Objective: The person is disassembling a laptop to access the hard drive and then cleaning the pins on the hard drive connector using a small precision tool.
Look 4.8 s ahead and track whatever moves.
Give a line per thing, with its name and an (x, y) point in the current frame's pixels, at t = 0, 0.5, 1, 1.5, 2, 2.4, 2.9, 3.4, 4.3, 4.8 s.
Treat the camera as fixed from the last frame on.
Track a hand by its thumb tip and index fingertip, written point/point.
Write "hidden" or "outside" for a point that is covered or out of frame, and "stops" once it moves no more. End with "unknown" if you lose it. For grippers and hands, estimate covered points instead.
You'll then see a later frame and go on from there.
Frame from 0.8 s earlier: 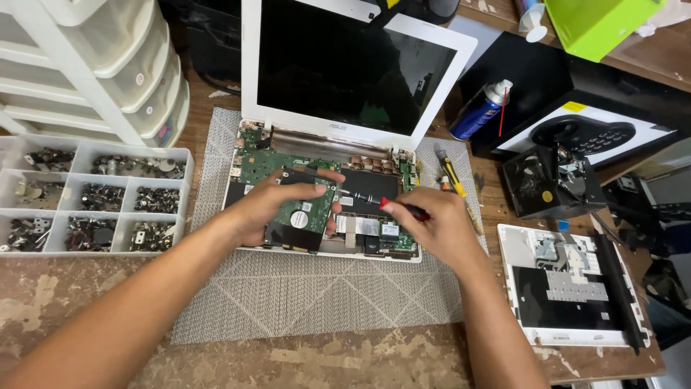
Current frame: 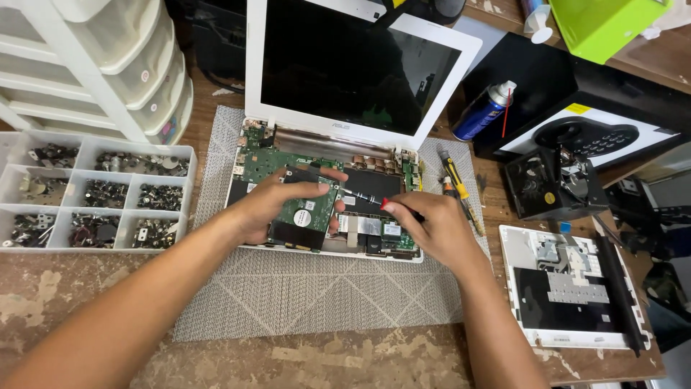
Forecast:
red and black precision screwdriver: (393, 205) (398, 206) (403, 201) (400, 196) (415, 200) (416, 197) (415, 201) (408, 206) stops
right hand: (385, 207)/(384, 206) (386, 210)/(392, 203) (392, 205)/(402, 200) (396, 200)/(392, 190) (413, 209)/(404, 187) (400, 197)/(393, 188) (397, 199)/(394, 202) (393, 203)/(388, 203) (404, 193)/(397, 198) (394, 208)/(387, 202)

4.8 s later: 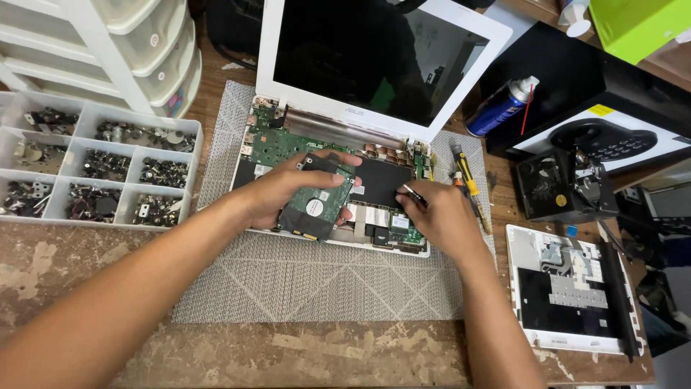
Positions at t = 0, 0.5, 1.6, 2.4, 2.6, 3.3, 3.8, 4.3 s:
hard drive with green circuit board: (316, 200) (317, 199) (317, 198) (317, 193) (321, 198) (325, 211) stops
red and black precision screwdriver: (419, 199) (408, 194) (433, 190) (407, 189) (411, 212) (391, 228) (391, 227) (394, 219)
left hand: (338, 181)/(357, 163) (335, 182)/(354, 161) (329, 183)/(347, 159) (324, 171)/(336, 153) (346, 187)/(351, 162) (358, 192)/(348, 179) (354, 191)/(344, 177) (356, 192)/(344, 174)
right hand: (405, 200)/(399, 194) (396, 193)/(397, 189) (425, 182)/(416, 173) (402, 190)/(390, 178) (384, 203)/(376, 192) (372, 218)/(364, 207) (372, 216)/(362, 209) (370, 212)/(367, 204)

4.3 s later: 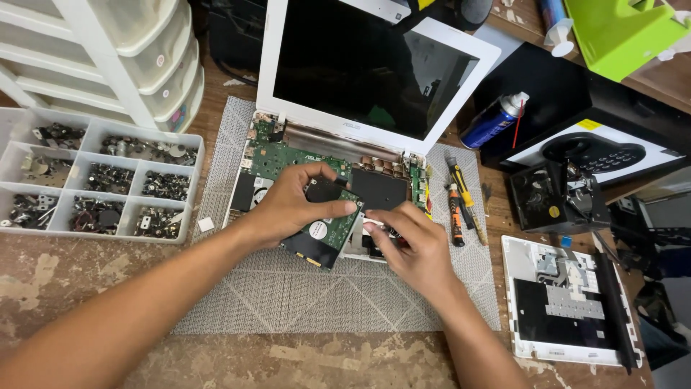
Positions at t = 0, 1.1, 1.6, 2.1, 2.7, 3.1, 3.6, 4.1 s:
hard drive with green circuit board: (323, 223) (339, 195) (333, 190) (328, 179) stops
red and black precision screwdriver: (390, 230) (382, 240) (403, 224) (410, 227) (407, 219) (411, 219) (410, 224) (408, 226)
left hand: (352, 204)/(341, 187) (347, 181)/(346, 166) (333, 188)/(322, 158) (334, 193)/(315, 156) (353, 210)/(326, 159) (348, 205)/(330, 165) (343, 197)/(328, 164) (340, 190)/(327, 163)
right hand: (366, 223)/(364, 215) (357, 238)/(367, 234) (395, 233)/(395, 214) (388, 225)/(380, 207) (406, 232)/(393, 194) (410, 229)/(401, 211) (413, 234)/(401, 224) (408, 233)/(396, 221)

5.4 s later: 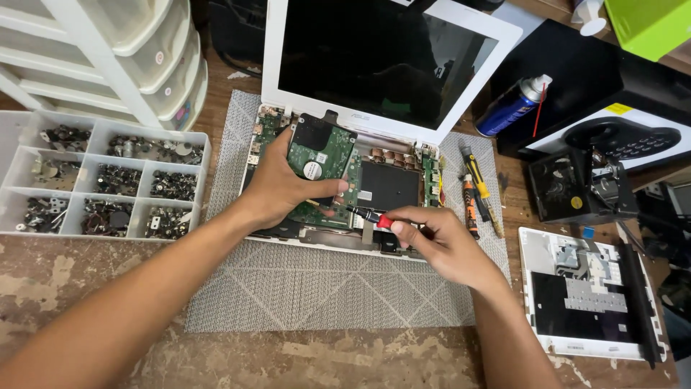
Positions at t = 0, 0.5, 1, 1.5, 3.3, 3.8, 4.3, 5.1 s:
hard drive with green circuit board: (317, 160) (312, 155) (330, 169) (311, 151) (312, 155) (318, 161) stops
red and black precision screwdriver: (390, 223) (383, 221) (387, 204) (429, 194) (382, 219) (390, 219) (390, 216) (395, 214)
left hand: (337, 184)/(322, 146) (343, 194)/(329, 151) (353, 216)/(342, 166) (334, 171)/(307, 139) (330, 177)/(314, 139) (340, 178)/(321, 140) (335, 173)/(314, 138) (334, 177)/(314, 143)
right hand: (397, 225)/(377, 221) (395, 222)/(372, 225) (398, 211)/(381, 213) (441, 194)/(422, 187) (376, 228)/(369, 216) (393, 221)/(395, 218) (384, 221)/(395, 213) (386, 217)/(396, 214)

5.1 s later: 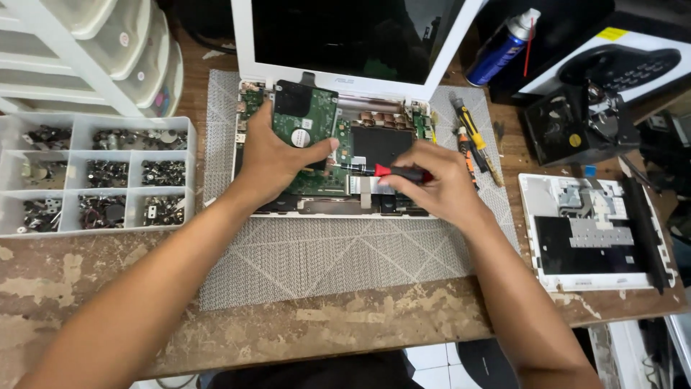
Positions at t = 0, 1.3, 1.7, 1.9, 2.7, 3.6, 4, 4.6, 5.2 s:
right hand: (380, 176)/(390, 172) (387, 173)/(390, 176) (383, 172)/(387, 162) (387, 160)/(389, 165) (383, 175)/(390, 167) (381, 168)/(394, 159) (383, 168)/(398, 162) (387, 173)/(399, 160) (382, 171)/(387, 168)

